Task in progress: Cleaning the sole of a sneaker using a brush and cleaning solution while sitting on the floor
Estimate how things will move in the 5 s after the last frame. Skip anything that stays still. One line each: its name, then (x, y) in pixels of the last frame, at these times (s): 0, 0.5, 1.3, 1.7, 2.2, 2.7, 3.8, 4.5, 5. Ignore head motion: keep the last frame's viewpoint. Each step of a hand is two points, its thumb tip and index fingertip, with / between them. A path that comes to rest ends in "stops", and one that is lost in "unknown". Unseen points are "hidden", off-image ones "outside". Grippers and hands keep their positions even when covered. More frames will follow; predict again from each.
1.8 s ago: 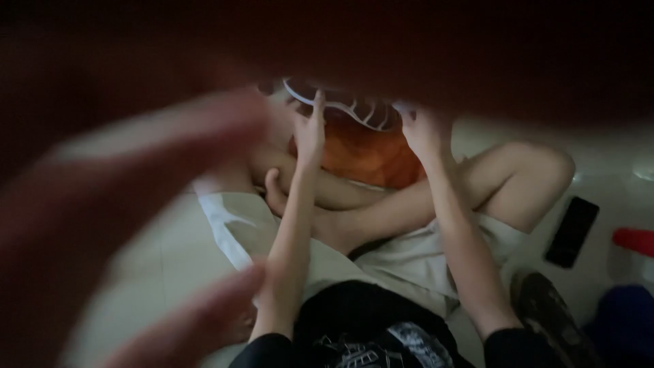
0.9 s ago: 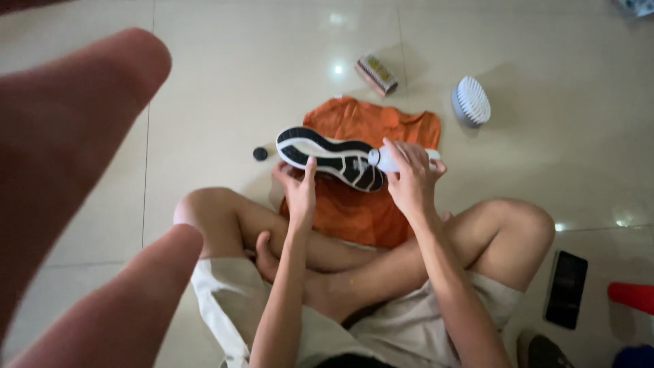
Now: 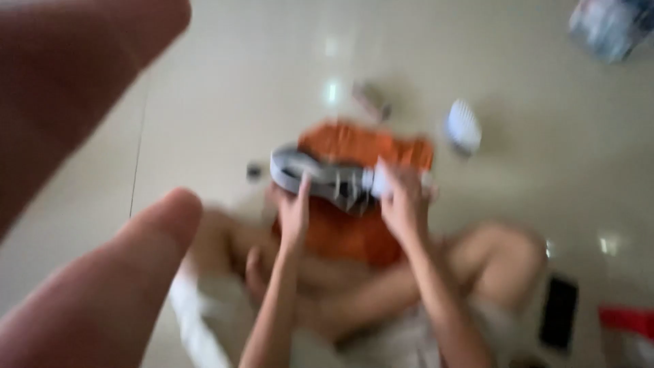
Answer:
black and white sneaker: (323, 180) (322, 173) (320, 176) (320, 178) (326, 176) (322, 176) (321, 175) (330, 178) (336, 179)
white bottle: (399, 183) (396, 177) (394, 178) (411, 169) (432, 172) (427, 172) (447, 174) (462, 178) (462, 178)
right hand: (388, 191)/(383, 164) (381, 189)/(379, 159) (385, 190)/(379, 162) (395, 176)/(418, 157) (418, 174)/(449, 163) (413, 175)/(445, 162) (434, 173)/(461, 164) (442, 182)/(485, 168) (361, 216)/(400, 157)

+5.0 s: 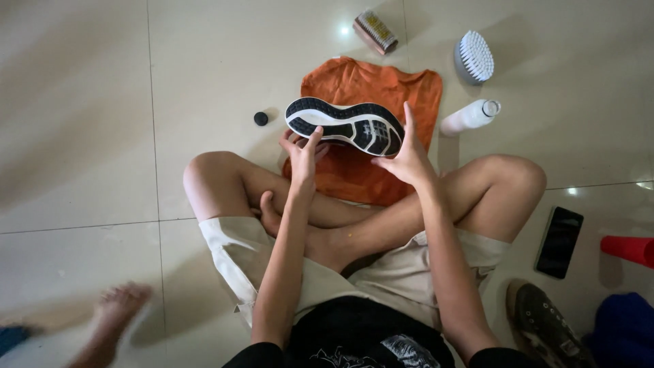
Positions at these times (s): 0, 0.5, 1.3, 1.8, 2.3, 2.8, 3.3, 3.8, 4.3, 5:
rectangular wooden brush: (375, 33) (375, 33) (370, 22) (396, 44) (423, 87) (406, 119) stops
left hand: (320, 124)/(289, 128) (311, 117)/(283, 110) (313, 114)/(298, 112) (303, 112)/(283, 116) (308, 124)/(291, 125) (311, 125)/(309, 112) stops
right hand: (371, 161)/(409, 98) (380, 157)/(396, 104) (378, 52)/(411, 15) (414, 63)/(445, 27) (429, 95)/(454, 73) (421, 141)/(453, 124) (451, 114)/(503, 100) (454, 106)/(481, 101) (458, 104)/(486, 98) (438, 122)/(466, 103)

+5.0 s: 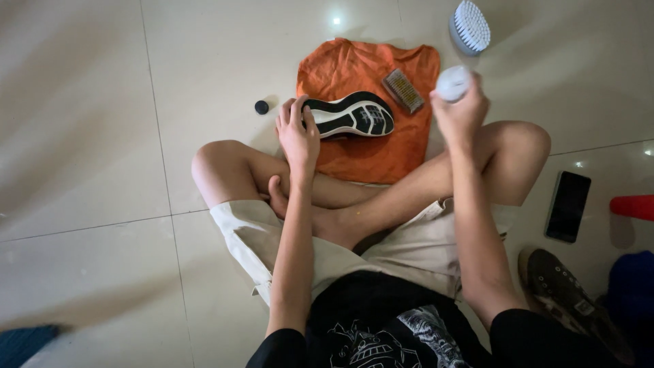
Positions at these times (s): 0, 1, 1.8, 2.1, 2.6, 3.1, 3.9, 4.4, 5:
white bottle: (454, 85) (409, 104) (403, 103) (401, 103) (400, 102) (399, 100) (392, 98) stops
right hand: (434, 95)/(460, 73) (404, 115)/(412, 76) (398, 111)/(402, 78) (396, 111)/(396, 79) (397, 111)/(389, 82) (395, 113)/(386, 82) (390, 110)/(380, 80) (380, 102)/(371, 78) (386, 99)/(373, 77)

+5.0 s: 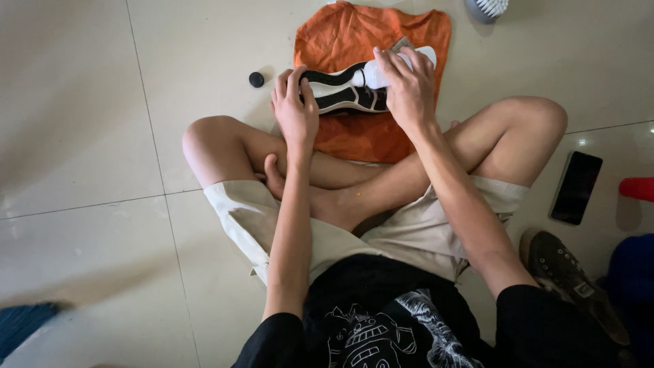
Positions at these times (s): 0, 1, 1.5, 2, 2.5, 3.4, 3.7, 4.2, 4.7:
white bottle: (393, 68) (472, 52) (472, 56) (472, 56) (472, 56) (540, 55) (512, 54) stops
left hand: (305, 83)/(306, 68) (334, 119)/(307, 70) (333, 118)/(294, 75) (331, 116)/(298, 77) (330, 116)/(295, 77) (330, 116)/(297, 74) (330, 115)/(293, 76) (331, 119)/(295, 80) (299, 110)/(302, 105)
right hand: (392, 72)/(379, 47) (454, 55)/(491, 35) (429, 92)/(459, 87) (408, 85)/(435, 56) (411, 78)/(433, 73) (528, 45)/(568, 35) (500, 49)/(536, 35) (455, 30)/outside (267, 107)/(248, 88)

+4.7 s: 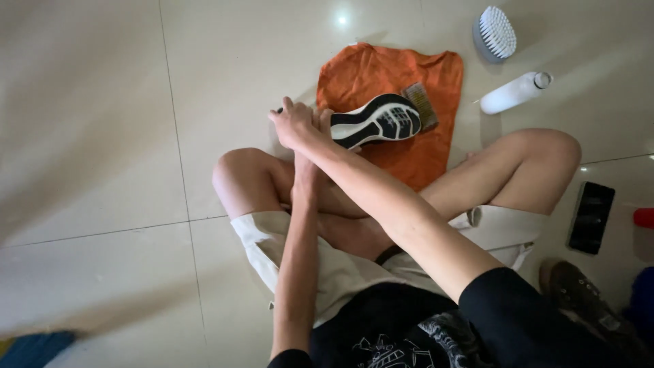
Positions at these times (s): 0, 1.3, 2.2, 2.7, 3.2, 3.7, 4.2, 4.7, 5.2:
black and white sneaker: (366, 123) (373, 108) (378, 116) (368, 127) (365, 132) (360, 120) (357, 123) (356, 142) (361, 143)
rectangular wooden brush: (421, 106) (432, 116) (484, 82) (446, 95) (457, 95) (486, 86) (402, 120) (376, 136) (383, 124)
black bottle cap: (279, 111) hidden (463, 136) (463, 136) (463, 136) (463, 136) (463, 136) (463, 136) hidden
left hand: (320, 139)/(323, 134) (364, 143)/(330, 102) (359, 147)/(334, 106) (354, 154)/(334, 111) (347, 152)/(335, 115) (348, 148)/(322, 112) (344, 149)/(322, 112) (343, 168)/(338, 122) (345, 165)/(343, 121)
right hand: (290, 135)/(273, 117) (425, 123)/(442, 115) (475, 99)/(501, 69) (473, 105)/(465, 80) (500, 92)/(476, 75) (541, 98)/(521, 69) (395, 136)/(393, 104) (370, 160)/(360, 137) (379, 144)/(368, 128)

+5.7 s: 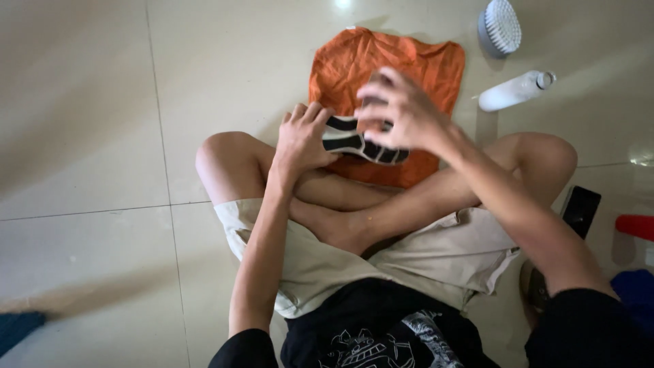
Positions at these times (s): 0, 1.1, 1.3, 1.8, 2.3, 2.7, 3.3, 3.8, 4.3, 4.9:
black and white sneaker: (350, 137) (349, 140) (356, 135) (354, 135) (353, 138) (355, 137) (354, 132) (355, 127) (352, 117) (355, 117)
rectangular wooden brush: (375, 104) (375, 113) (395, 97) (398, 102) (394, 107) (380, 100) (371, 93) (406, 94) (399, 78) (418, 82)
left hand: (337, 153)/(329, 116) (332, 159)/(336, 117) (340, 150)/(332, 116) (341, 151)/(329, 116) (341, 151)/(329, 120) (341, 151)/(330, 115) (338, 151)/(328, 111) (339, 150)/(327, 108) (340, 140)/(321, 102) (340, 141)/(320, 103)
right hand: (363, 129)/(356, 116) (375, 143)/(363, 132) (391, 124)/(379, 113) (390, 130)/(381, 121) (386, 137)/(378, 126) (373, 131)/(364, 117) (360, 123)/(353, 110) (393, 126)/(390, 111) (383, 105)/(383, 89) (400, 111)/(402, 91)

